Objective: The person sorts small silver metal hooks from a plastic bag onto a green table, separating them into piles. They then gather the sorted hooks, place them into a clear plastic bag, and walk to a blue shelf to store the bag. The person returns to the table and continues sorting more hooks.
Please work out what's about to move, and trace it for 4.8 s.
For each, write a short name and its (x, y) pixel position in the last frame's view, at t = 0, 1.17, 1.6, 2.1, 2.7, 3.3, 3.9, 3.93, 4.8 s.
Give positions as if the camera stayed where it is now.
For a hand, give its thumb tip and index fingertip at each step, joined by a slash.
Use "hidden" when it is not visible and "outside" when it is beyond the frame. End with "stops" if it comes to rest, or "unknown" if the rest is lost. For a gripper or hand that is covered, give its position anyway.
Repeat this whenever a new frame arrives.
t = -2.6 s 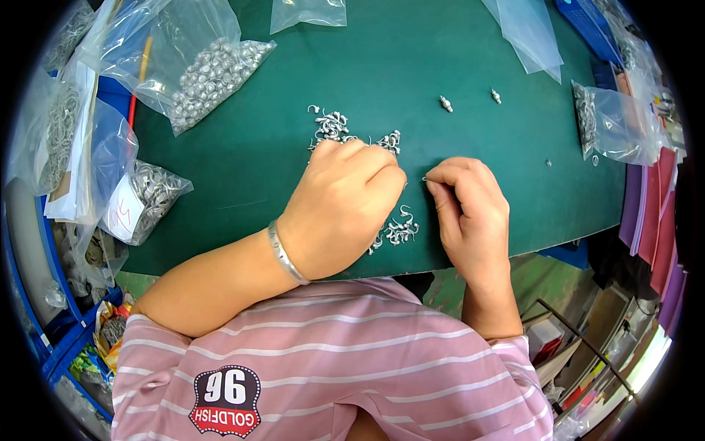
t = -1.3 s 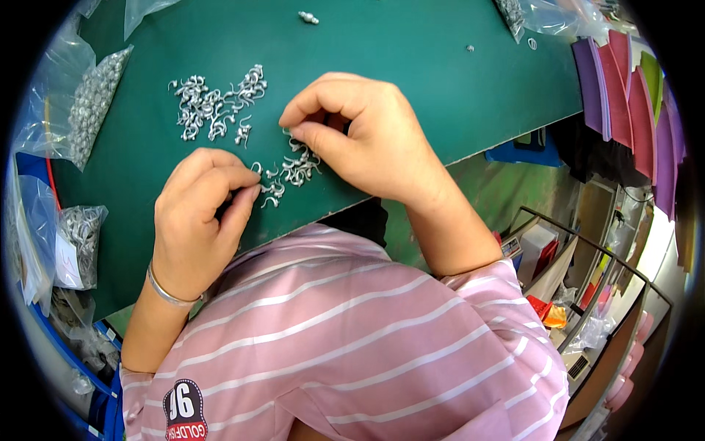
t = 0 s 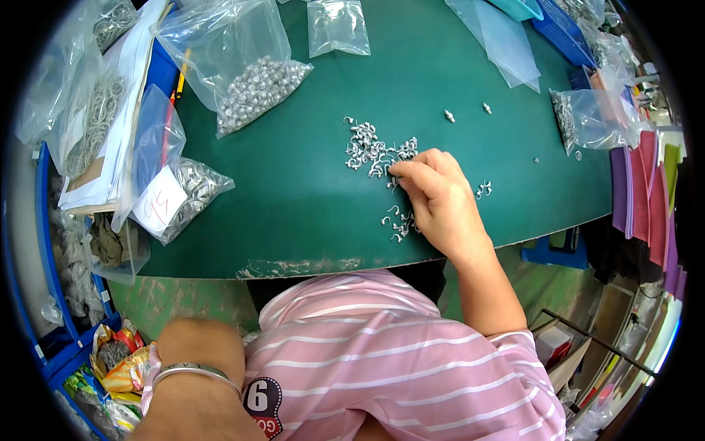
right hand: (408, 180)/(399, 171) (428, 186)/(424, 173) (436, 187)/(429, 177) (413, 192)/(407, 183) (418, 198)/(418, 190) (396, 178)/(389, 172) (395, 181)/(393, 169) (396, 179)/(395, 168) (399, 193)/(398, 183)

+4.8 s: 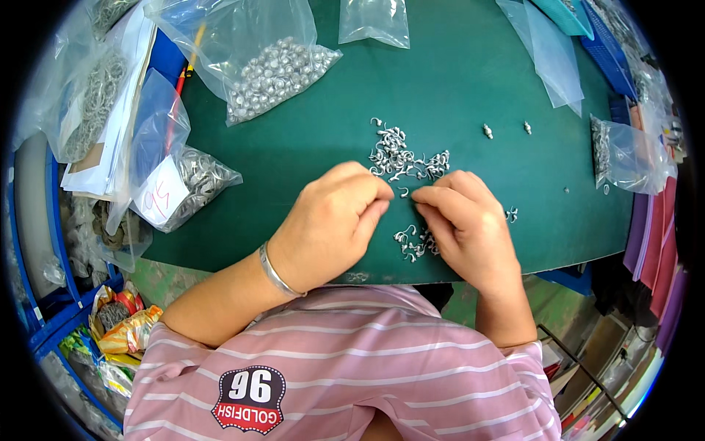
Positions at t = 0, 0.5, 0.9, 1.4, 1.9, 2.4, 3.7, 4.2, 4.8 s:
small silver hook: hidden hidden (413, 201) (501, 196) hidden hidden hidden hidden hidden
small silver hook: hidden hidden hidden hidden hidden hidden (438, 190) (454, 213) (527, 210)
left hand: (381, 205)/(388, 198) (386, 186)/(390, 179) (398, 195)/(403, 193) (394, 178)/(403, 171) (386, 191)/(396, 180) (372, 184)/(372, 151) (384, 182)/(396, 172) (382, 198)/(391, 193) (394, 211)/(406, 208)
right hand: (422, 209)/(422, 198) (431, 227)/(432, 218) (418, 202)/(419, 192) (515, 191)/(510, 185) (664, 163)/(663, 158) (656, 123)/(656, 114) (448, 198)/(446, 189) (461, 208)/(453, 210) (534, 206)/(527, 207)

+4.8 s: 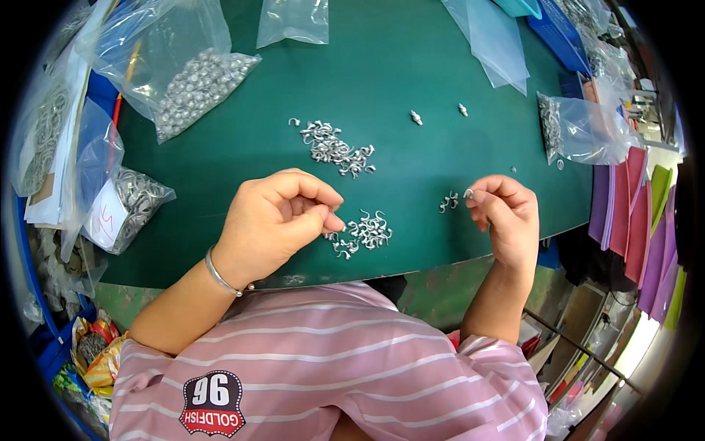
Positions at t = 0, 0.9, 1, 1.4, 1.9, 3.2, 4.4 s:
small silver hook: hidden (338, 214) (341, 214) (335, 200) hidden hidden hidden
left hand: (323, 210)/(333, 206) (326, 212)/(329, 204) (329, 209)/(334, 200) (326, 199)/(334, 183) (335, 230)/(340, 220) (350, 183)/(358, 174) (351, 185)/(354, 178)
right hand: (476, 189)/(469, 191) (460, 183)/(459, 177) (435, 183)/(432, 177) (378, 198)/(365, 178) (385, 201)/(388, 191) (396, 193)/(390, 188) (400, 178)/(395, 172)

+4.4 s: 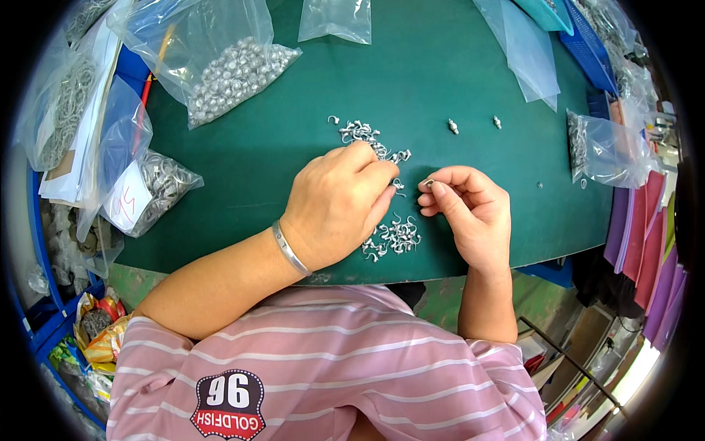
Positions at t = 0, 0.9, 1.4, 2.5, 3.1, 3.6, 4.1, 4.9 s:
left hand: (384, 187)/(388, 181) (367, 221)/(372, 214) (367, 196)/(376, 185) (371, 218)/(376, 211) unknown
right hand: (433, 184)/(429, 178) (408, 197)/(409, 187) (412, 203)/(411, 193) (428, 175)/(426, 166) (417, 170)/(420, 166) (430, 167)/(432, 165) (447, 185)/(444, 178) (416, 184)/(416, 173)

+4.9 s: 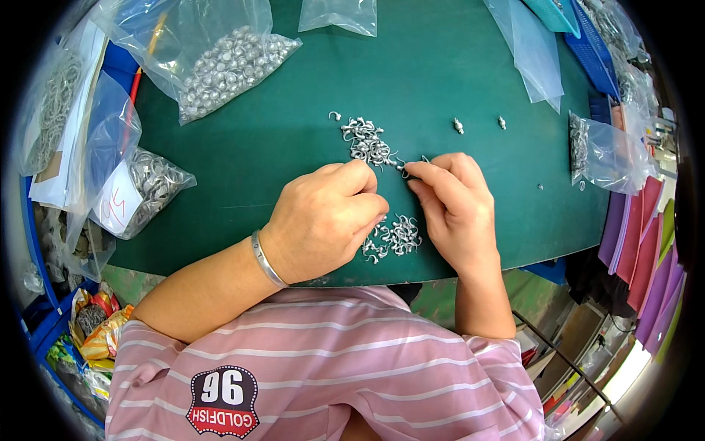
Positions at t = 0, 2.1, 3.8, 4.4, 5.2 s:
left hand: (372, 215)/(379, 210) (372, 216)/(379, 211) (363, 185)/(367, 179) (373, 232)/(381, 228) (381, 157)/(387, 156)
right hand: (418, 184)/(419, 173) (429, 178)/(424, 181) (424, 200)/(419, 189) (427, 184)/(428, 177) (435, 170)/(438, 163)

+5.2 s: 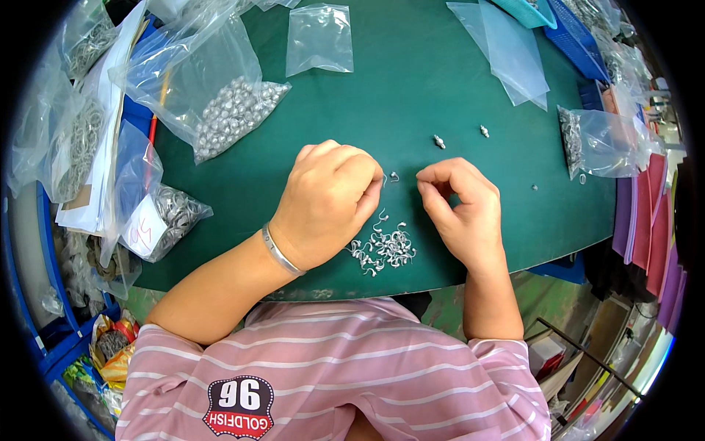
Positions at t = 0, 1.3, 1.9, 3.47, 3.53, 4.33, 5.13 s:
clear bag of silver beads: (207, 88) (207, 88) (207, 88) (123, 313) (124, 334) (130, 369) (150, 385)
bag of metal parts with white label: (152, 212) (152, 212) (152, 212) (152, 212) (152, 212) (152, 212) (162, 268)
smaller silver spindle-shaped piece: (484, 131) (495, 142) hidden hidden hidden hidden hidden
left hand: (369, 180)/(372, 178) (362, 229)/(373, 228) (352, 218)/(366, 212) (94, 339)/(94, 307) (100, 360)/(97, 330) (122, 387)/(128, 373) (154, 404)/(161, 393)
right hand: (421, 185)/(423, 179) (496, 143)/(490, 131) (489, 131)/(489, 128) (463, 228)/(471, 212) (452, 239)/(460, 221) (249, 205)/(239, 152) (154, 247)/(171, 235)

